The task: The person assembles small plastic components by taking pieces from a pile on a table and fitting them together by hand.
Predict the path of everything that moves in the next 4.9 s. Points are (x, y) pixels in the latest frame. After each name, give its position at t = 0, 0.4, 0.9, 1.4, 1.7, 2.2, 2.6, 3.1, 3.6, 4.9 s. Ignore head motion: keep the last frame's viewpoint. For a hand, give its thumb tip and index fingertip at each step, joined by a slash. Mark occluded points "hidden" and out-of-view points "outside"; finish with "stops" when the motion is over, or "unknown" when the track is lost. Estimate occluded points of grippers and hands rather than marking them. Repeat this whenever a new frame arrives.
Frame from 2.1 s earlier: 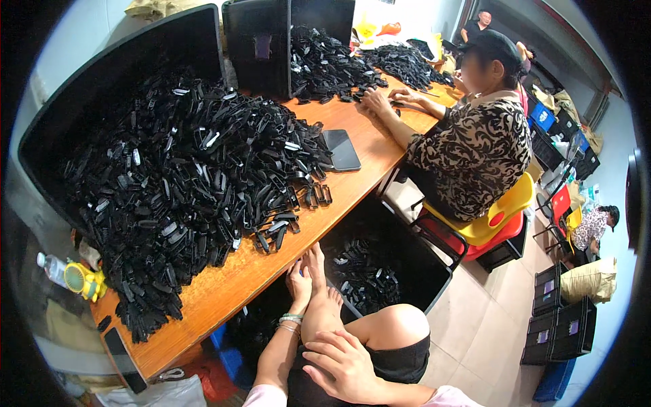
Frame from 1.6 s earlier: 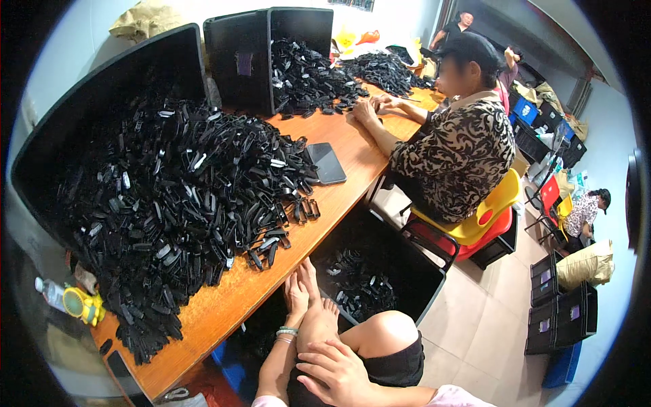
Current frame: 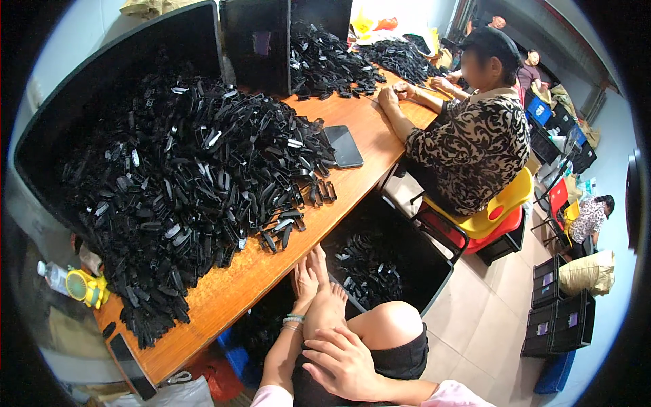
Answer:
left hand: (311, 266)/(307, 258) (309, 267)/(305, 257) (316, 272)/(314, 262) (317, 274)/(315, 264) (317, 272)/(314, 263) (315, 269)/(311, 260) (314, 267)/(310, 261) (307, 261)/(305, 257) (303, 266)/(305, 261) (302, 346)/(300, 345)

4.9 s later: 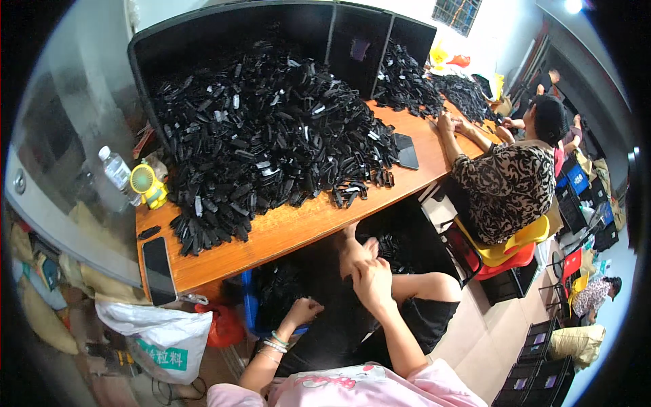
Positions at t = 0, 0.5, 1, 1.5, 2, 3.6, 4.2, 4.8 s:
black plastic frame piece: hidden hidden (343, 200) (349, 198) (345, 195) (300, 220) (295, 232) hidden
left hand: (322, 306)/(320, 306) (278, 247)/(272, 247) (288, 263)/(276, 245) (282, 215)/(279, 205) (265, 187)/(264, 186) (292, 229)/(288, 220) (296, 232)/(297, 231) (291, 233)/(290, 229)
right hand: (355, 266)/(357, 267) (345, 191)/(346, 185) (340, 200)/(340, 192) (346, 196)/(348, 190) (346, 199)/(349, 193) (305, 225)/(296, 211) (303, 243)/(296, 226) (309, 247)/(312, 243)

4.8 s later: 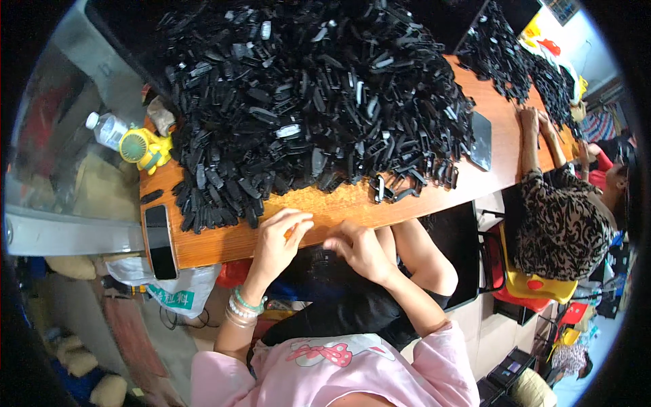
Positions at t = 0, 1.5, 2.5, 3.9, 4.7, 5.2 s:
black plastic frame piece: hidden (349, 225) (301, 245) hidden hidden hidden
black plastic cover piece: hidden (333, 222) (293, 242) hidden hidden hidden
black plastic frame piece: hidden hidden hidden (347, 240) (335, 253) hidden
black plastic cover piece: hidden hidden hidden (333, 236) (327, 251) hidden
left hand: (307, 226)/(307, 219) (333, 228)/(328, 212) (287, 241)/(295, 230) (329, 243)/(328, 229) (323, 256)/(329, 240) (315, 165)/(303, 163)
right hand: (326, 245)/(330, 238) (355, 234)/(346, 210) (307, 252)/(312, 239) (349, 245)/(341, 225) (340, 256)/(343, 245) (377, 198)/(382, 182)

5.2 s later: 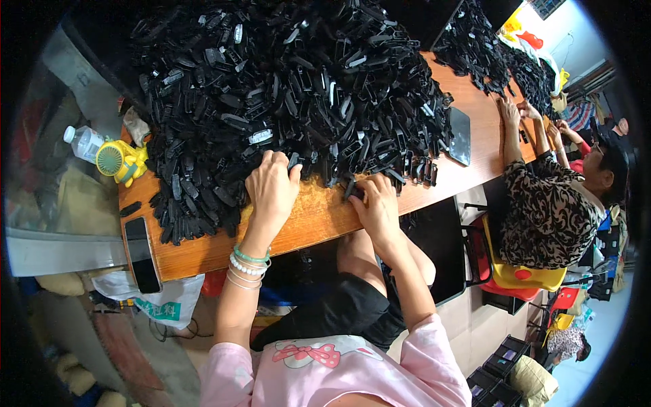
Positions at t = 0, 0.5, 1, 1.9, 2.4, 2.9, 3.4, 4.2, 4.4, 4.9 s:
black plastic frame piece: (357, 191) (345, 206) (341, 232) (320, 244) hidden hidden hidden hidden hidden hidden
black plastic cover piece: (293, 161) (318, 224) (325, 232) (315, 244) hidden hidden hidden hidden hidden hidden
black plastic frame piece: hidden (339, 192) (339, 192) (339, 192) (343, 189) (333, 197) (330, 232) (327, 240) hidden hidden
black plastic cover piece: hidden hidden hidden hidden hidden (284, 203) (312, 229) (320, 236) hidden hidden
left hand: (295, 167)/(282, 166) (324, 230)/(321, 218) (325, 242)/(322, 228) (311, 220)/(310, 208) (288, 173)/(281, 173) (285, 206)/(288, 195) (312, 236)/(311, 229) (314, 235)/(322, 229) (294, 181)/(286, 170) (298, 182)/(288, 178)
right hand: (359, 197)/(363, 181) (349, 213)/(346, 200) (342, 242)/(338, 222) (326, 247)/(328, 241) (336, 201)/(336, 194) (335, 208)/(332, 188) (327, 243)/(324, 218) (331, 240)/(333, 235) (347, 202)/(343, 196) (364, 176)/(364, 168)

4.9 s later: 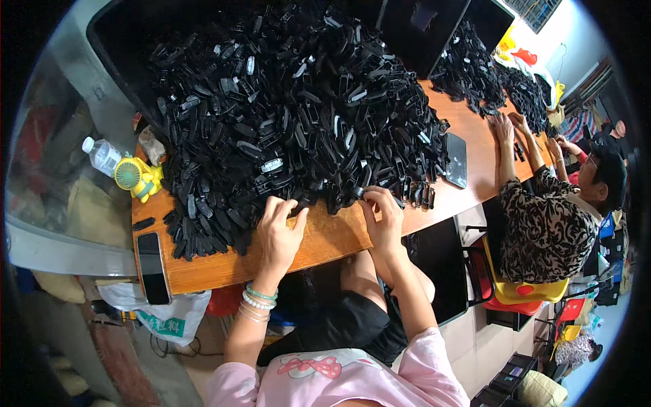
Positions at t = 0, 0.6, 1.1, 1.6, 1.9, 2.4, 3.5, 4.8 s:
black plastic cover piece: (296, 211) (324, 257) (323, 260) (311, 272) hidden hidden hidden hidden
black plastic frame piece: (364, 195) (339, 259) (335, 262) (318, 273) hidden hidden hidden hidden
black plastic cover piece: hidden (287, 214) (287, 214) (287, 214) (291, 211) (313, 239) (314, 258) hidden
black plastic frame piece: hidden hidden hidden hidden (336, 206) (347, 227) (322, 260) hidden
left hand: (303, 208)/(294, 204) (323, 264)/(323, 251) (324, 269)/(319, 254) (305, 252)/(309, 246) (286, 222)/(287, 210) (310, 248)/(311, 232) (319, 263)/(318, 245) (292, 238)/(280, 227)
right hand: (364, 202)/(364, 195) (342, 266)/(340, 240) (337, 272)/(327, 251) (327, 272)/(329, 269) (328, 205)/(335, 206) (343, 228)/(348, 202) (323, 270)/(322, 243) (337, 221)/(335, 211)

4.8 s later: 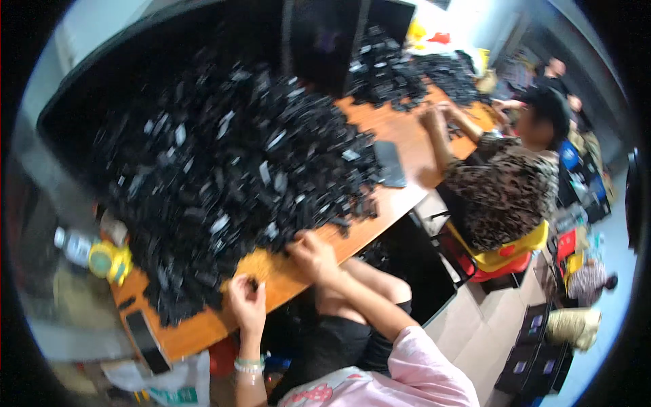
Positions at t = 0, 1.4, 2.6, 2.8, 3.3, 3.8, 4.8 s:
black plastic cover piece: (252, 285) (278, 287) hidden hidden hidden hidden hidden
black plastic frame piece: (292, 242) (293, 285) hidden hidden hidden hidden hidden
black plastic cover piece: hidden (274, 252) (274, 252) (276, 250) (274, 271) (258, 281) (275, 291)
black plastic frame piece: hidden hidden hidden (275, 220) (282, 253) (276, 262) (289, 272)
left hand: (259, 282)/(245, 275) (281, 293)/(274, 281) (233, 258)/(230, 251) (277, 252)/(274, 243) (282, 271)/(271, 262) (262, 281)/(254, 282) (278, 295)/(270, 283)
right hand: (294, 255)/(289, 246) (296, 293)/(287, 277) (293, 247)/(290, 241) (271, 218)/(271, 210) (282, 258)/(280, 244) (286, 267)/(279, 263) (292, 273)/(283, 264)

